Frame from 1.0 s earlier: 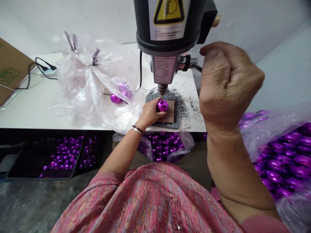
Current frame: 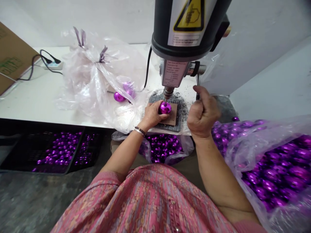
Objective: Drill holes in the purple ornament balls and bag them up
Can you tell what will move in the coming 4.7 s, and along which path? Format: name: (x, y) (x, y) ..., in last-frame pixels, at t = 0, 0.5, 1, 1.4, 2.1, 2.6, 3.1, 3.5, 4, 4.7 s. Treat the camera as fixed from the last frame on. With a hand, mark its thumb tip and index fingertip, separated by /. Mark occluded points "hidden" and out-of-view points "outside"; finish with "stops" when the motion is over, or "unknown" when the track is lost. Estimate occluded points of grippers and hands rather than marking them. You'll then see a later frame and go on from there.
purple ornament ball: (165, 108) (163, 108) (156, 118) (160, 144) hidden hidden hidden hidden hidden hidden
purple ornament ball: (119, 96) (119, 96) (119, 96) (119, 96) (121, 96) (146, 112) (160, 107) (164, 107) stops
drill press lever with red knob: (198, 97) (228, 64) (226, 67) (227, 67) (229, 71) (225, 70) (222, 67) (221, 67) (218, 73) (206, 90)
left hand: (167, 115)/(165, 103) (166, 115)/(165, 106) (159, 127)/(156, 110) (156, 149)/(160, 131) (126, 102)/(123, 95) (147, 111)/(147, 104) (164, 110)/(162, 105) (166, 112)/(165, 102) (169, 114)/(167, 106) (170, 114)/(168, 105)
right hand: (203, 101)/(194, 85) (252, 30)/(221, 26) (248, 38)/(220, 28) (250, 36)/(219, 32) (247, 46)/(218, 39) (252, 35)/(216, 40) (245, 31)/(211, 47) (252, 31)/(210, 47) (235, 54)/(211, 45) (211, 93)/(202, 75)

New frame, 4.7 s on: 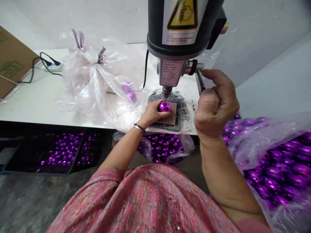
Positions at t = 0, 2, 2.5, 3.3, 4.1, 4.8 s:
purple ornament ball: (132, 97) (128, 99) (145, 120) (157, 107) (163, 107) (164, 108)
drill press lever with red knob: (203, 89) (225, 70) (220, 71) (221, 70) (216, 77) (205, 87)
left hand: (169, 114)/(167, 105) (130, 104)/(130, 100) (147, 126)/(144, 111) (163, 108)/(159, 104) (167, 114)/(166, 104) (168, 114)/(166, 106)
right hand: (208, 92)/(199, 74) (243, 41)/(209, 45) (242, 41)/(205, 52) (249, 31)/(205, 57) (236, 52)/(204, 60) (209, 84)/(194, 79)

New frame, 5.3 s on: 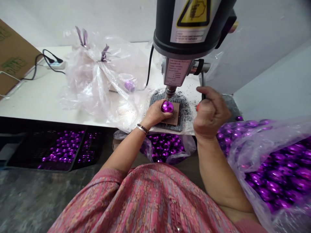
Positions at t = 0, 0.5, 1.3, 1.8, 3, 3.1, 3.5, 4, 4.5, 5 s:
purple ornament ball: (167, 107) (165, 123) hidden hidden hidden hidden hidden hidden hidden hidden
purple ornament ball: (129, 85) (129, 85) (125, 88) (122, 90) (161, 107) (162, 106) (166, 106) stops
drill press lever with red knob: (202, 99) (235, 61) (233, 70) (232, 74) (227, 74) (227, 74) (226, 76) (214, 83) (210, 90) (220, 83)
left hand: (171, 114)/(169, 104) (167, 131)/(167, 114) unknown
right hand: (207, 100)/(195, 88) (274, 15)/(219, 35) (253, 42)/(219, 41) (244, 55)/(215, 50) (249, 40)/(215, 60) (251, 38)/(216, 59) (245, 45)/(215, 59) (220, 85)/(205, 73) (216, 92)/(204, 76) (227, 77)/(207, 63)

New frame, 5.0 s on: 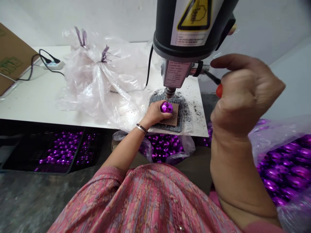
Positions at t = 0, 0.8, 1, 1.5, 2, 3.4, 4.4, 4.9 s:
purple ornament ball: (167, 108) (166, 107) (166, 108) (166, 108) (167, 108) (167, 108) (144, 136) (118, 151)
drill press lever with red knob: (219, 87) (209, 86) (208, 86) (208, 88) (224, 77) (209, 85) (237, 48) (226, 48)
left hand: (170, 115)/(168, 107) (169, 115)/(167, 103) (169, 115)/(167, 103) (170, 115)/(167, 103) (171, 115)/(167, 104) (170, 114)/(166, 102) (152, 144)/(144, 126) (103, 150)/(115, 137)
right hand: (226, 80)/(206, 67) (217, 91)/(202, 76) (215, 92)/(201, 76) (211, 94)/(200, 80) (232, 59)/(210, 52) (213, 90)/(202, 79) (272, 10)/(221, 29) unknown

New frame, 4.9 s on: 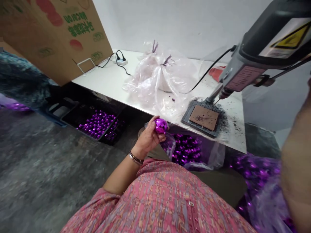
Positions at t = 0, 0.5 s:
drill press lever with red knob: (297, 68) (285, 68)
left hand: (156, 119)/(160, 117) (94, 112)/(101, 114)

